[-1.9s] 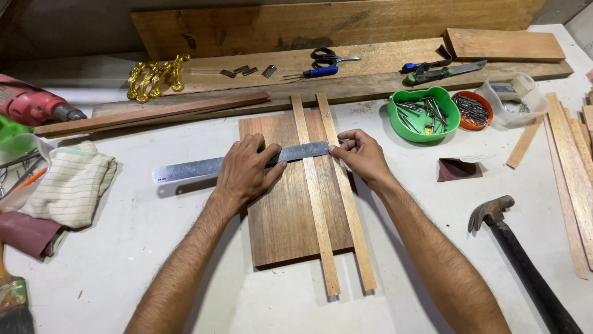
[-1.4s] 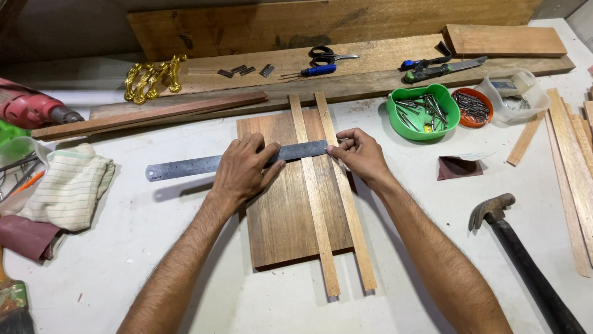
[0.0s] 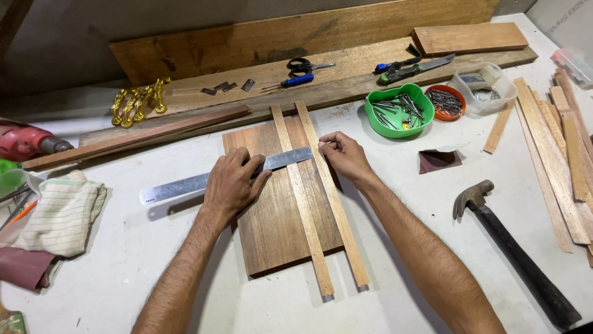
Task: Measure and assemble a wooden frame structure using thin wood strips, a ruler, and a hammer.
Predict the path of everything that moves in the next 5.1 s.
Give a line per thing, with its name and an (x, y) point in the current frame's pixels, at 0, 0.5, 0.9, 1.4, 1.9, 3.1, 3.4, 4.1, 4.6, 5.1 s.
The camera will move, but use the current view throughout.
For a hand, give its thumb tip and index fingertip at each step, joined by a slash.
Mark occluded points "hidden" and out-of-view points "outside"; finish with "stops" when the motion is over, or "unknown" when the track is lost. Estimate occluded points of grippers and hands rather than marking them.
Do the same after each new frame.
steel ruler: (228, 175) (248, 167) (381, 162) (449, 177) (435, 183) stops
folded maroon sandpaper with pale backing: (439, 160) (439, 160) (439, 160) (439, 160) (437, 162) (252, 174) (273, 175) (319, 188) (315, 165) (304, 141)
left hand: (270, 174)/(260, 163) (295, 168)/(284, 152) (419, 172)/(422, 149) (446, 182)/(450, 163) (424, 154)/(422, 150) (230, 189)/(221, 169) (258, 190)/(255, 181) (317, 203)/(317, 197) (305, 178)/(307, 172) (293, 151)/(299, 145)
right hand: (321, 146)/(321, 143) (358, 141)/(346, 143) (480, 157)/(473, 162) (531, 174)/(544, 165) (462, 159)/(456, 149) (276, 170)/(266, 141) (286, 179)/(280, 167) (334, 201)/(321, 188) (329, 178)/(316, 167) (320, 152)/(306, 142)

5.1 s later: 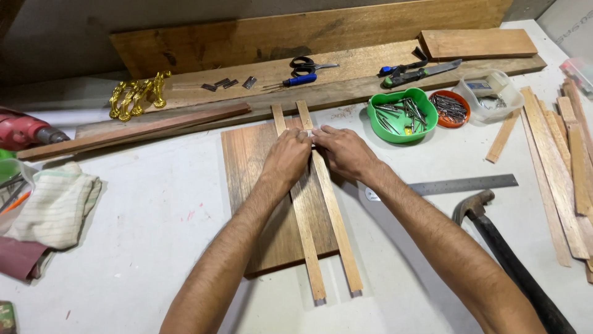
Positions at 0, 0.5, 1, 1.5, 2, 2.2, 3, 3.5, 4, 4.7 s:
folded maroon sandpaper with pale backing: (311, 137) (325, 195) (314, 142) (320, 165) (324, 178) (314, 150) (324, 197) (315, 156) (311, 146) (317, 177)
left hand: (300, 148)/(306, 142) (314, 217)/(322, 202) (303, 159)/(311, 150) (310, 184)/(312, 178) (315, 202)/(319, 186) (308, 168)/(308, 158) (310, 223)/(318, 206) (307, 176)/(309, 161) (309, 160)/(304, 157) (308, 201)/(311, 187)
right hand: (328, 150)/(314, 139) (345, 219)/(329, 199) (329, 159)/(315, 144) (327, 184)/(321, 171) (342, 201)/(327, 183) (326, 168)/(316, 155) (348, 222)/(326, 203) (328, 174)/(317, 161) (323, 164)/(312, 146) (335, 197)/(321, 181)

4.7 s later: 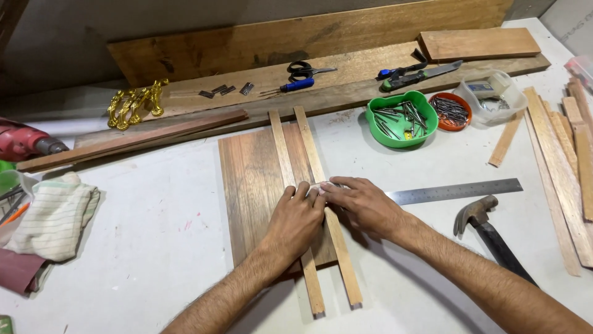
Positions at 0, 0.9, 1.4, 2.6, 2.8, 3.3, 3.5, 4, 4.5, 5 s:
steel ruler: (447, 192) (447, 192) (447, 192) (443, 194) (444, 198) (340, 170) (277, 183) (212, 191) (225, 177) (226, 174)
folded maroon sandpaper with pale backing: (320, 189) (366, 167) (429, 166) (412, 163) stops
left hand: (310, 214)/(313, 200) (356, 156)/(350, 156) (415, 158)/(410, 154) (391, 207)/(378, 189) (392, 212)/(379, 196) (295, 168)/(285, 160) (226, 187)/(214, 179) (262, 187)/(248, 173) (255, 180)/(251, 162) (256, 178)/(254, 162)
right hand: (338, 210)/(324, 193) (380, 160)/(384, 159) (450, 158)/(449, 155) (424, 210)/(421, 190) (423, 213)/(421, 194) (407, 192)/(414, 182) (344, 193)/(349, 172) (271, 189)/(271, 167) (312, 148)/(309, 139) (311, 162)/(309, 148)

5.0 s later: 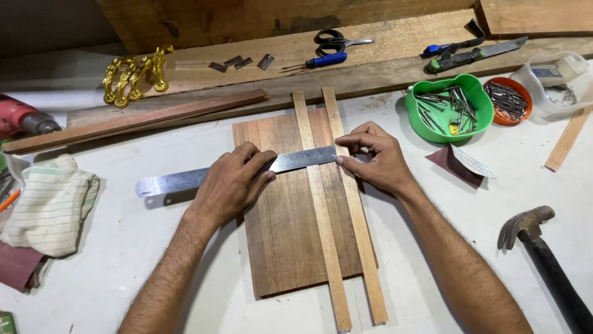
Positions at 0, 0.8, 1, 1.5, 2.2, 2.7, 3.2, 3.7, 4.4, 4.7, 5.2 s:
steel ruler: (238, 171) (239, 172) (245, 165) (423, 166) (498, 200) stops
wooden board with two thin strips: (302, 199) (302, 199) (302, 199) (302, 199) (302, 199) (302, 199) (296, 189) (281, 185) stops
left hand: (273, 178)/(272, 157) (274, 180)/(271, 159) (290, 178)/(286, 155) (466, 203)/(478, 174) (460, 194)/(463, 168) (264, 181)/(233, 165) (258, 184)/(233, 179) (307, 195)/(297, 169) (345, 230)/(341, 194) (349, 225)/(345, 190) (492, 165)/(502, 145)
right hand: (339, 161)/(338, 144) (343, 155)/(344, 136) (370, 140)/(361, 128) (567, 162)/(546, 159) (557, 178)/(587, 162) (365, 192)/(376, 175) (338, 192)/(351, 172) (349, 195)/(352, 189) (349, 204)/(351, 196) (366, 200)/(368, 190) (544, 173)/(540, 159)

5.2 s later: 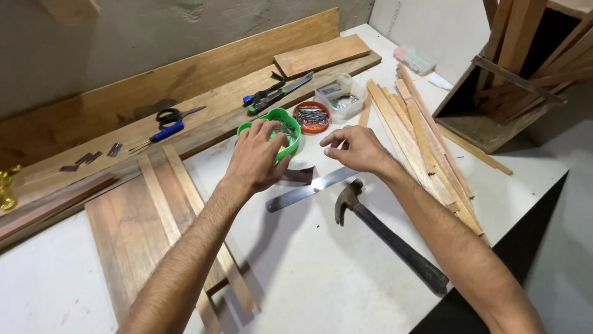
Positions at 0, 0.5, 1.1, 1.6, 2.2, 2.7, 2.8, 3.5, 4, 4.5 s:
claw hammer with black handle: (389, 238) (389, 238) (389, 238) (389, 238) (390, 246) (329, 199) (306, 206) (239, 236) stops
small metal nail: hidden hidden hidden (333, 135) (329, 185) (206, 202) (191, 211) (192, 240) (195, 241) (212, 247)
left hand: (287, 161)/(284, 146) (295, 129)/(292, 122) (289, 127)/(289, 119) (329, 141)/(328, 135) (327, 192)/(330, 182) (206, 203)/(205, 196) (192, 214)/(193, 206) (193, 241)/(192, 238) (197, 241)/(192, 237) (213, 254)/(210, 244)
right hand: (327, 153)/(324, 145) (319, 123)/(320, 123) (316, 119)/(318, 124) (335, 135)/(339, 146) (365, 236)/(373, 217) (301, 183)/(304, 189) (272, 193)/(272, 192) (209, 231)/(218, 213) stops

